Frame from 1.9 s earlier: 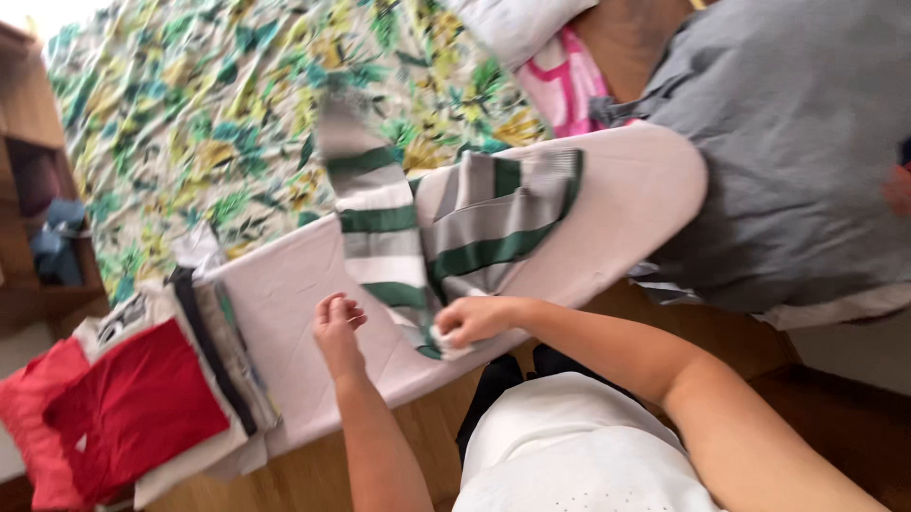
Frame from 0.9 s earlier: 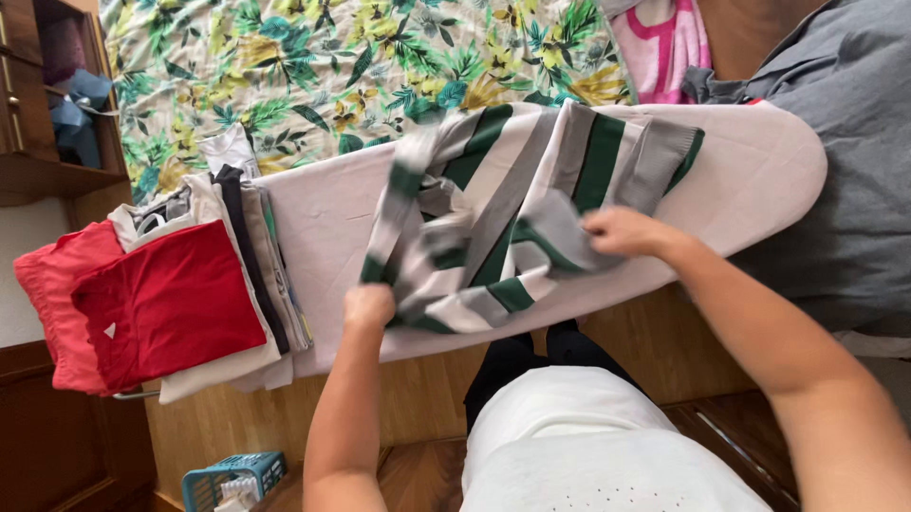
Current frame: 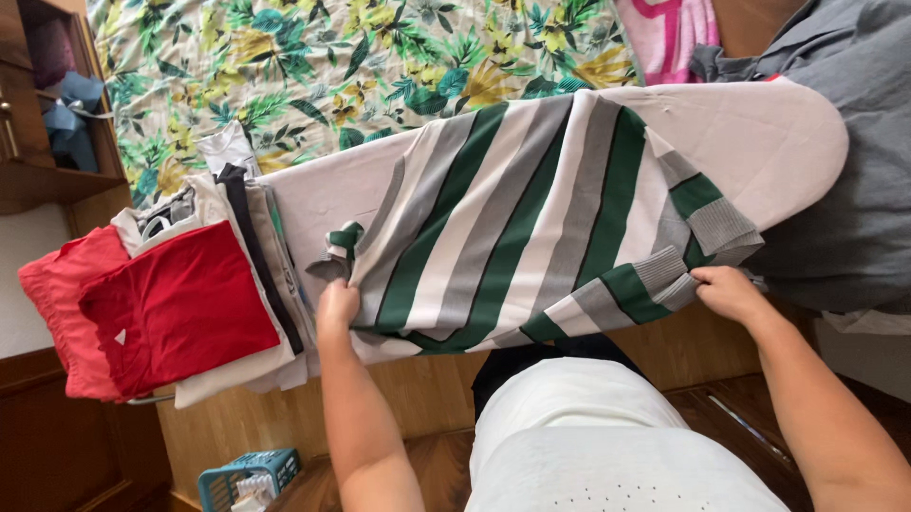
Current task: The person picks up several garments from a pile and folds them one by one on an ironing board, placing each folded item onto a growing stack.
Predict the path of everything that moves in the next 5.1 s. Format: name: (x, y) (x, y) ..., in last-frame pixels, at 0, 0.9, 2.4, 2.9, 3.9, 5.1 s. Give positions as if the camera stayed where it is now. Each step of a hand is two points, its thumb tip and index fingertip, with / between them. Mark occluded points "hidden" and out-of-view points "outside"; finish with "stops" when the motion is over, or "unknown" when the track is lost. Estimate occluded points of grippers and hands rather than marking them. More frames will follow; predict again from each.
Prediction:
green, white and grey striped sweater: (520, 220) (551, 218) (497, 207) (516, 215) stops
left hand: (351, 291)/(356, 294) (414, 136)/(411, 139) (341, 343)/(333, 348) (370, 293)/(367, 302) (336, 288)/(341, 287) (313, 254)/(316, 255)
right hand: (703, 291)/(695, 291) (748, 198)/(745, 201) (616, 175)/(610, 168) (701, 253)/(692, 266) (677, 269)/(669, 279) (678, 206)/(670, 200)

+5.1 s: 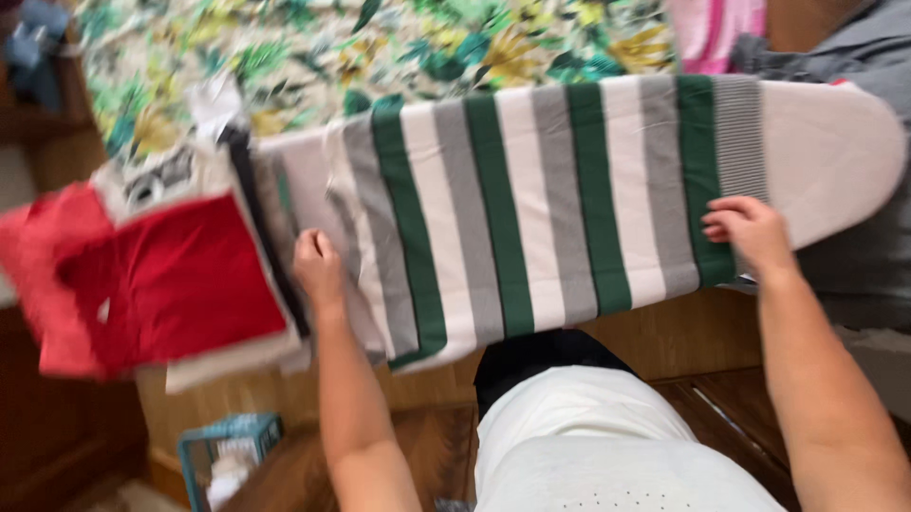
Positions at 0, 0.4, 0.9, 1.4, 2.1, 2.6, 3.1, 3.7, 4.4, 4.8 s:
green, white and grey striped sweater: (541, 213) (546, 186) (548, 204) (544, 220) (549, 218) (563, 227) (560, 200) (554, 183) (569, 215) (558, 215)
left hand: (321, 237)/(324, 238) (382, 363)/(385, 364) (380, 341)/(384, 347) (384, 345)/(385, 344) (473, 397)/(462, 390) (368, 308)/(369, 301) (382, 261)/(382, 250) (440, 325)/(432, 328) (387, 282)/(393, 284) (431, 274)/(430, 266)
right hand: (717, 214)/(709, 206) (769, 234)/(767, 223) (744, 236)/(730, 227) (704, 285)/(694, 278) (709, 316)/(710, 310) (762, 237)/(751, 236) (733, 202)/(713, 199) (618, 278)/(604, 270) (516, 327)/(512, 324) (564, 212)/(537, 185)

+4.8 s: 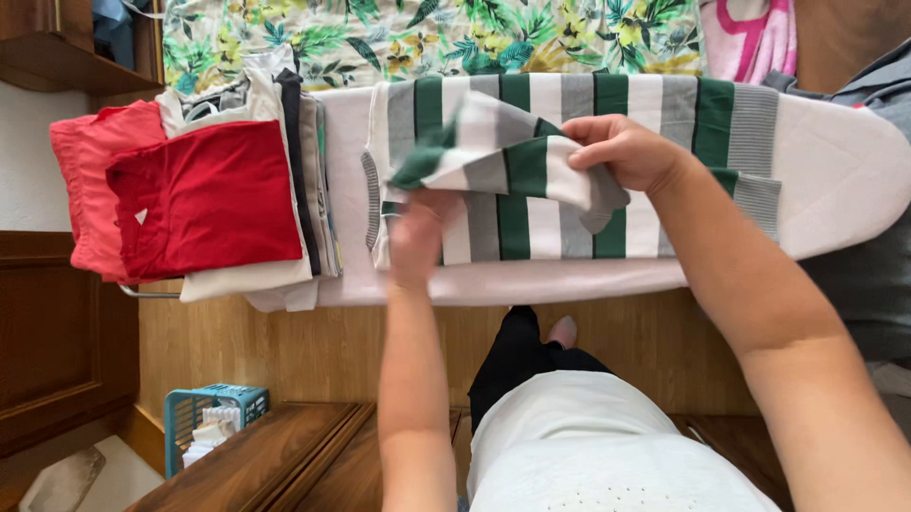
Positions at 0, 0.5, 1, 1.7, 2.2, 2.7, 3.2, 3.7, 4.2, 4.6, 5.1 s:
green, white and grey striped sweater: (562, 171) (559, 156) (566, 170) (567, 166) (565, 171) (571, 163) (571, 163) (583, 186) (582, 176) (586, 123) (574, 173)
left hand: (435, 207)/(436, 198) (459, 221)/(458, 194) (438, 217)/(447, 208) (427, 233)/(431, 220) (404, 257)/(399, 236) (460, 211)/(468, 207) (395, 134)/(394, 134) (394, 88)/(385, 104) (430, 78)/(418, 76) (384, 36)/(380, 29) (391, 161)/(395, 156)
right hand: (568, 166)/(547, 140) (633, 174)/(621, 175) (755, 189)/(740, 190) (774, 247)/(766, 238) (791, 262)/(774, 253) (725, 197)/(717, 190) (758, 133)/(770, 117) (686, 93)/(704, 110) (691, 82)/(685, 77) (758, 59)/(752, 49) (751, 162)/(743, 155)

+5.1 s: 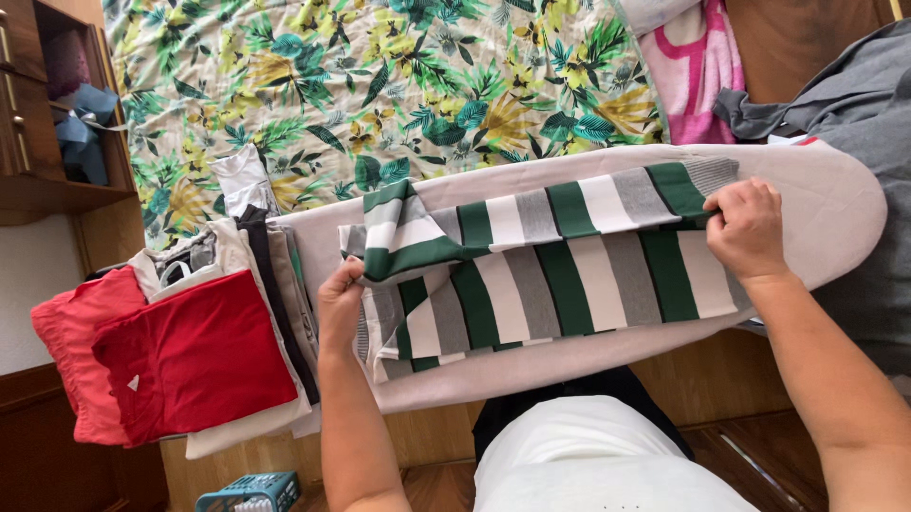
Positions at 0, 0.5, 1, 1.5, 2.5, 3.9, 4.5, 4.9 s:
green, white and grey striped sweater: (548, 267) (553, 272) (559, 273) (534, 288) (530, 279) (551, 270) stops
left hand: (367, 281)/(370, 280) (354, 238)/(363, 234) (364, 191)/(357, 199) (423, 350)/(415, 347) (361, 272)/(361, 272) (495, 275)/(495, 269) (395, 248)/(396, 251) (382, 245)/(374, 252)
right hand: (721, 216)/(712, 211) (709, 243)/(697, 241) (695, 236)/(688, 230) (460, 342)/(427, 312) (489, 390)/(475, 389) (479, 404)/(464, 404) (501, 352)/(487, 345) (605, 231)/(604, 226)

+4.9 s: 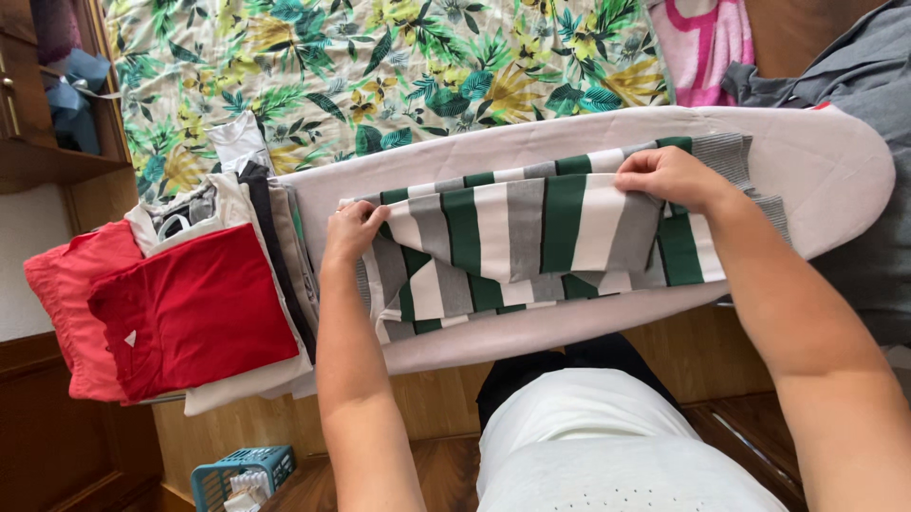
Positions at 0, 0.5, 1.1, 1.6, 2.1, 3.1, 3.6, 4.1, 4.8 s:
green, white and grey striped sweater: (555, 235) (555, 234) (556, 234) (558, 230) (562, 232) (542, 237) (546, 236) (477, 246) (452, 248)
left hand: (385, 205)/(376, 213) (385, 209)/(371, 217) (377, 198)/(368, 200) (505, 227)/(506, 210) (555, 223)/(561, 201) (717, 208)/(687, 182) (739, 206)/(722, 168) (455, 247)/(434, 201) (379, 261)/(375, 236)
right hand: (614, 187)/(613, 182) (655, 195)/(644, 187) (675, 185)/(679, 178) (742, 151)/(748, 139) (750, 180)/(750, 162) (718, 249)/(712, 230) (771, 205)/(757, 203) (664, 222)/(657, 219) (602, 233)/(598, 224)

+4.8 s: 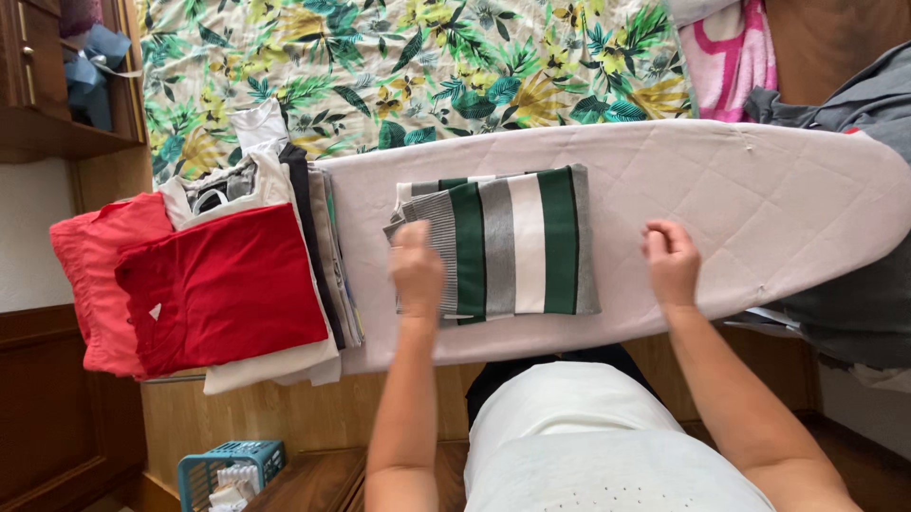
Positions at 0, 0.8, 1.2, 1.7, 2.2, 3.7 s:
green, white and grey striped sweater: (495, 245) (495, 245) (495, 245) (498, 250) (501, 244) (528, 217)
left hand: (424, 249)/(424, 224) (533, 230)/(538, 215) (557, 174)/(555, 167) (591, 175)/(580, 177) (570, 189)/(564, 178) (470, 303)/(472, 312)
right hand: (648, 237)/(644, 228) (545, 251)/(543, 228) (602, 286)/(607, 264) (595, 287)/(604, 272) (569, 294)/(588, 288) (627, 283)/(611, 293)

